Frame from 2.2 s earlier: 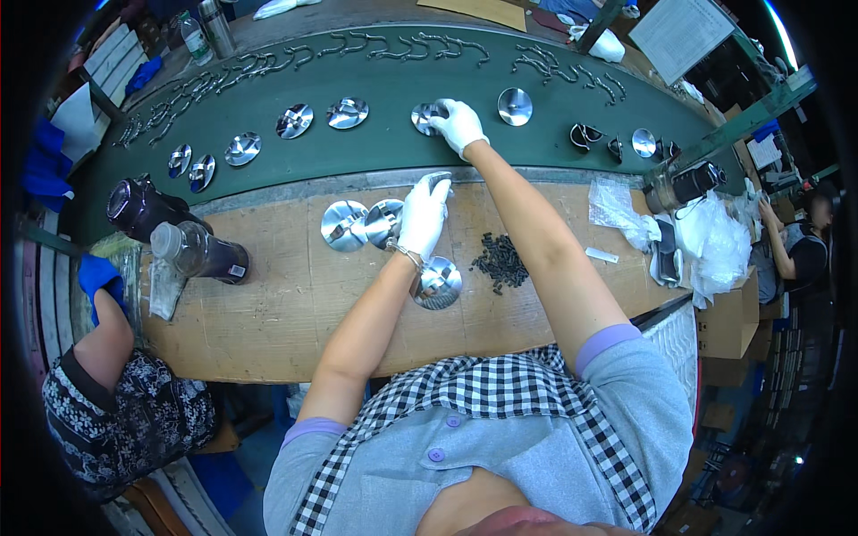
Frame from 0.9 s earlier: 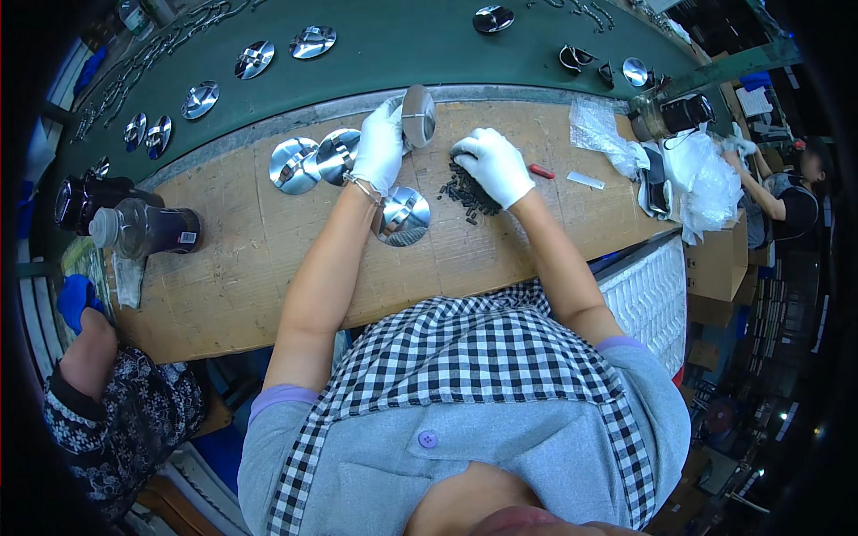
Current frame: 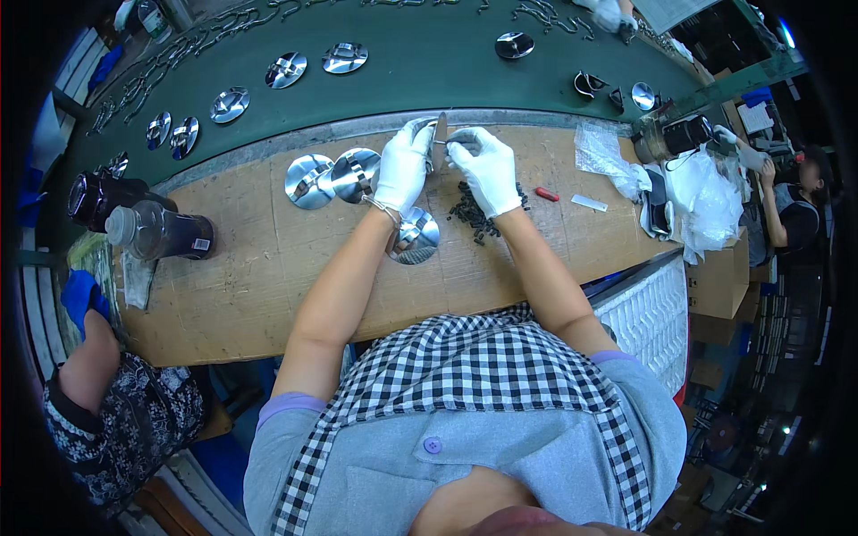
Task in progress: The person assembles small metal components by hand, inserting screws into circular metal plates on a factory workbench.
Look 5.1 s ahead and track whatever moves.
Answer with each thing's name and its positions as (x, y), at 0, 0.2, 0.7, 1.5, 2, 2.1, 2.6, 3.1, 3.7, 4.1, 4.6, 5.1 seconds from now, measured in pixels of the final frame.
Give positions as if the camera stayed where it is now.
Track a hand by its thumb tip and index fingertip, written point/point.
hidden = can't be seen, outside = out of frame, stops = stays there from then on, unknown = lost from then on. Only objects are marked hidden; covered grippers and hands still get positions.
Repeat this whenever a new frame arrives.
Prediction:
shiny round metal plate: (440, 141) (438, 139) (425, 126) (527, 47) stops
shiny round metal plate: (345, 58) (345, 58) (345, 58) (376, 70) (454, 130) (472, 131) (436, 138) (439, 137) (439, 137) (419, 131) (484, 31) (484, 31)
shiny round metal plate: (286, 70) (286, 70) (286, 70) (286, 70) (286, 70) (286, 70) (286, 70) (286, 70) (286, 70) (286, 70) (357, 49) (408, 104)
left hand: (428, 128)/(431, 122) (428, 126)/(431, 119) (419, 123)/(428, 116) (388, 112)/(403, 114) (424, 116)/(428, 123) (437, 119)/(428, 111) (420, 126)/(426, 122) (428, 126)/(429, 119) (430, 125)/(430, 116) (423, 124)/(425, 113) (423, 125)/(420, 117) (408, 104)/(412, 105)
right hand: (453, 146)/(452, 139) (449, 144)/(448, 137) (454, 123)/(451, 133) (399, 74)/(407, 81) (472, 120)/(470, 125) (480, 116)/(475, 121) (464, 175)/(466, 170) (454, 146)/(448, 134) (448, 146)/(444, 136) (455, 126)/(453, 125) (377, 50)/(386, 34) (430, 102)/(432, 108)

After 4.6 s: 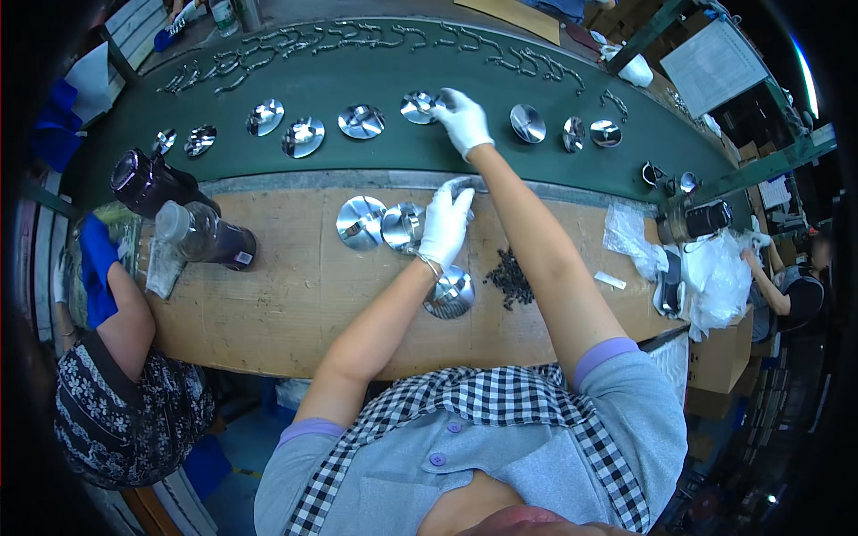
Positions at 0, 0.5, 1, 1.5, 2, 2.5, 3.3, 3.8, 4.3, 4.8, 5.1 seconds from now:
shiny round metal plate: (421, 107) (470, 180) (506, 206) (489, 210) (490, 210) (490, 213) (513, 142) (545, 131) stops
shiny round metal plate: (361, 122) (361, 122) (361, 122) (361, 122) (361, 122) (361, 122) (361, 122) (461, 148) (554, 291) (517, 270) (495, 237)
left hand: (470, 192)/(466, 182) (461, 171)/(462, 170) (480, 189)/(471, 175) (471, 187)/(479, 184) (478, 190)/(480, 184) (478, 194)/(480, 183) (474, 189)/(470, 181) (441, 171)/(457, 186) (509, 200)/(510, 206) (477, 207)/(480, 193) (463, 199)/(463, 189)
right hand: (435, 108)/(445, 93) (481, 172)/(481, 178) (516, 193)/(512, 197) (512, 240)/(516, 235) (496, 217)/(493, 204) (494, 216)/(493, 205) (506, 138)/(499, 134) (454, 145)/(465, 143) (544, 224)/(533, 224) (542, 215)/(530, 211) (505, 232)/(507, 225)

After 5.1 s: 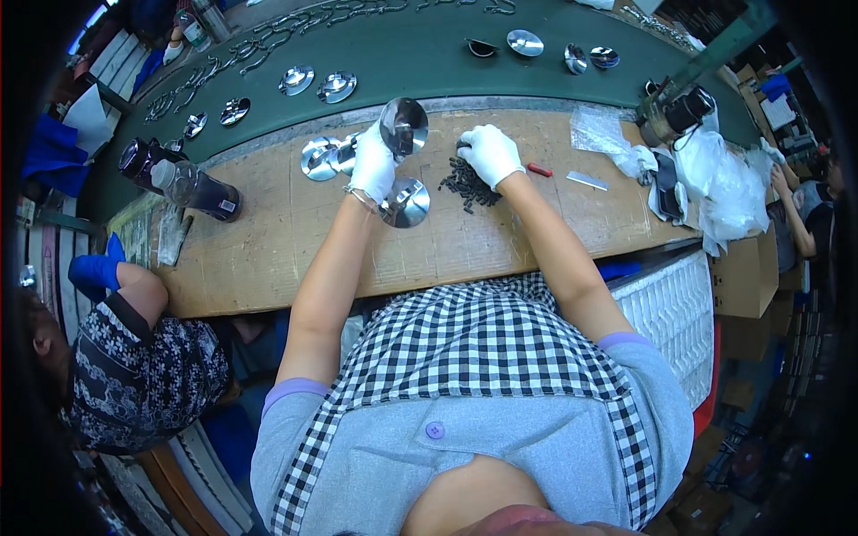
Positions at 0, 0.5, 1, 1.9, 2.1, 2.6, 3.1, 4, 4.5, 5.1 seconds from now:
shiny round metal plate: (404, 127) (406, 88) (402, 59) (452, 63) (448, 39) stops
shiny round metal plate: (351, 154) hidden hidden (356, 147) (370, 140) (412, 125) (433, 122) (414, 132) (393, 123) (395, 125)
left hand: (403, 120)/(407, 113) (403, 122)/(408, 114) (415, 121)/(407, 103) (372, 146)/(353, 134) (381, 145)/(368, 131) (419, 129)/(420, 122) (416, 114)/(422, 117) (427, 122)/(429, 121) (396, 126)/(402, 115) (396, 128)/(404, 118)
right hand: (464, 150)/(467, 145) (430, 129)/(427, 120) (430, 128)/(428, 118) (488, 86)/(484, 87) (434, 116)/(436, 106) (431, 124)/(429, 128) (454, 105)/(447, 115) (436, 125)/(431, 136) (459, 109)/(457, 111) (424, 138)/(424, 132)

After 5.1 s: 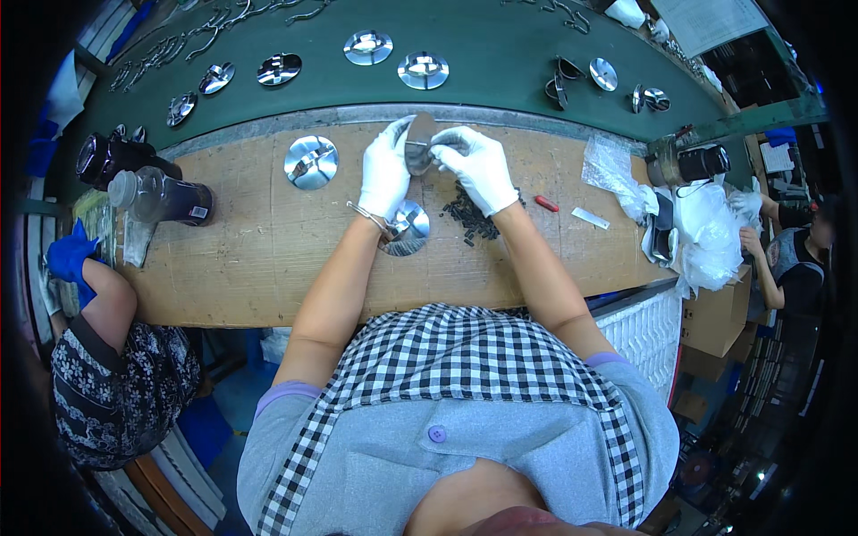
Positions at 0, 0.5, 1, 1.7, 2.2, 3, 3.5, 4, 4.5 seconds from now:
shiny round metal plate: (420, 143) (422, 145) (449, 126) (521, 62) stops
shiny round metal plate: (422, 70) (422, 70) (422, 70) (397, 121) (425, 139) (414, 148) (419, 150) (423, 147) (536, 61)
right hand: (440, 152)/(439, 144) (436, 156)/(433, 143) (475, 127)/(470, 132) (429, 106)/(432, 115) (449, 134)/(444, 133) (467, 158)/(471, 151) (439, 155)/(439, 142) (462, 124)/(465, 117) (473, 56)/(473, 47)

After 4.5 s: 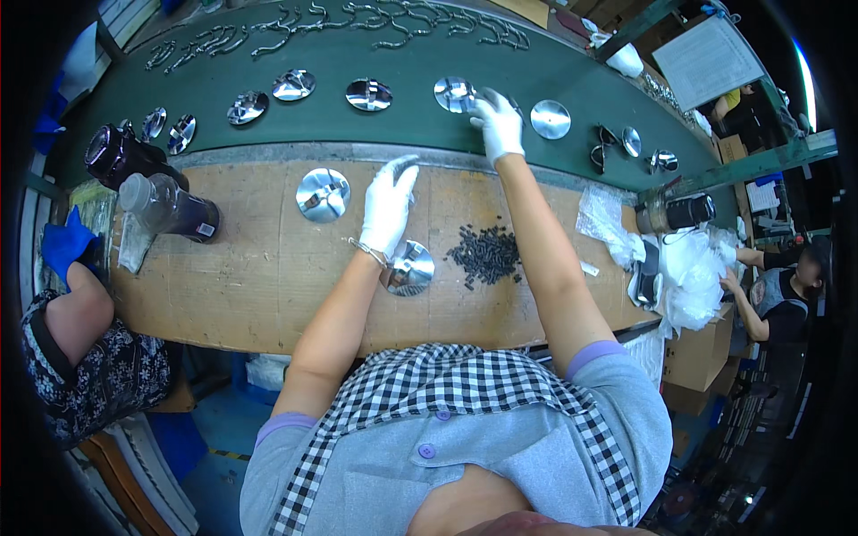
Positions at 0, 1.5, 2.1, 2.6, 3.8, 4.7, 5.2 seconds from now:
shiny round metal plate: (454, 94) (436, 193) (446, 197) (445, 199) (530, 114) stops
shiny round metal plate: (369, 94) (369, 94) (369, 94) (369, 94) (417, 170) (429, 183) (430, 188)
left hand: (417, 171)/(417, 161) (420, 172)/(425, 169) (432, 175)/(435, 165) (429, 177)/(437, 168) (410, 157)/(416, 160) (414, 169)/(423, 160) (421, 171)/(426, 161)
right hand: (484, 103)/(483, 93) (474, 227)/(478, 220) (453, 200)/(449, 189) (452, 191)/(456, 173) (453, 150)/(448, 154) (479, 201)/(482, 192) (443, 195)/(440, 181)

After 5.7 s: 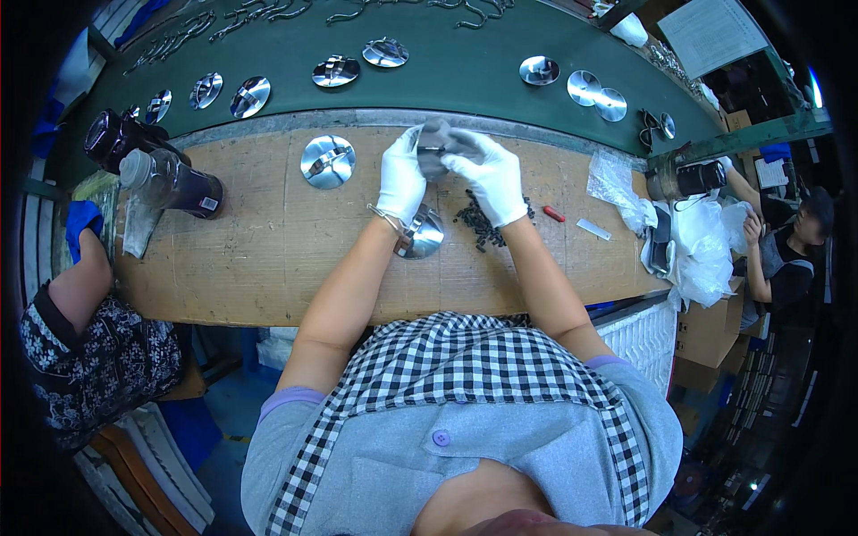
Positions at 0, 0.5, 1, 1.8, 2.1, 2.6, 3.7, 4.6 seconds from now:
shiny round metal plate: (433, 149) (488, 75) (512, 56) stops
shiny round metal plate: (385, 52) (385, 52) (390, 77) (446, 141) (440, 148) (411, 140) (424, 148) (483, 64)
shiny round metal plate: (335, 71) (335, 71) (335, 71) (335, 71) (335, 71) (335, 71) (335, 71) (400, 73)
left hand: (430, 140)/(434, 126) (422, 127)/(416, 113) (395, 120)/(389, 113) (446, 136)/(428, 119) (429, 135)/(427, 126) (401, 126)/(406, 119) (421, 130)/(429, 127) (412, 130)/(416, 128)
right hand: (452, 156)/(457, 135) (484, 89)/(478, 82) (404, 77)/(411, 85) (457, 134)/(449, 137) (449, 140)/(448, 138) (482, 170)/(483, 159) (441, 157)/(437, 147) (401, 74)/(410, 72)

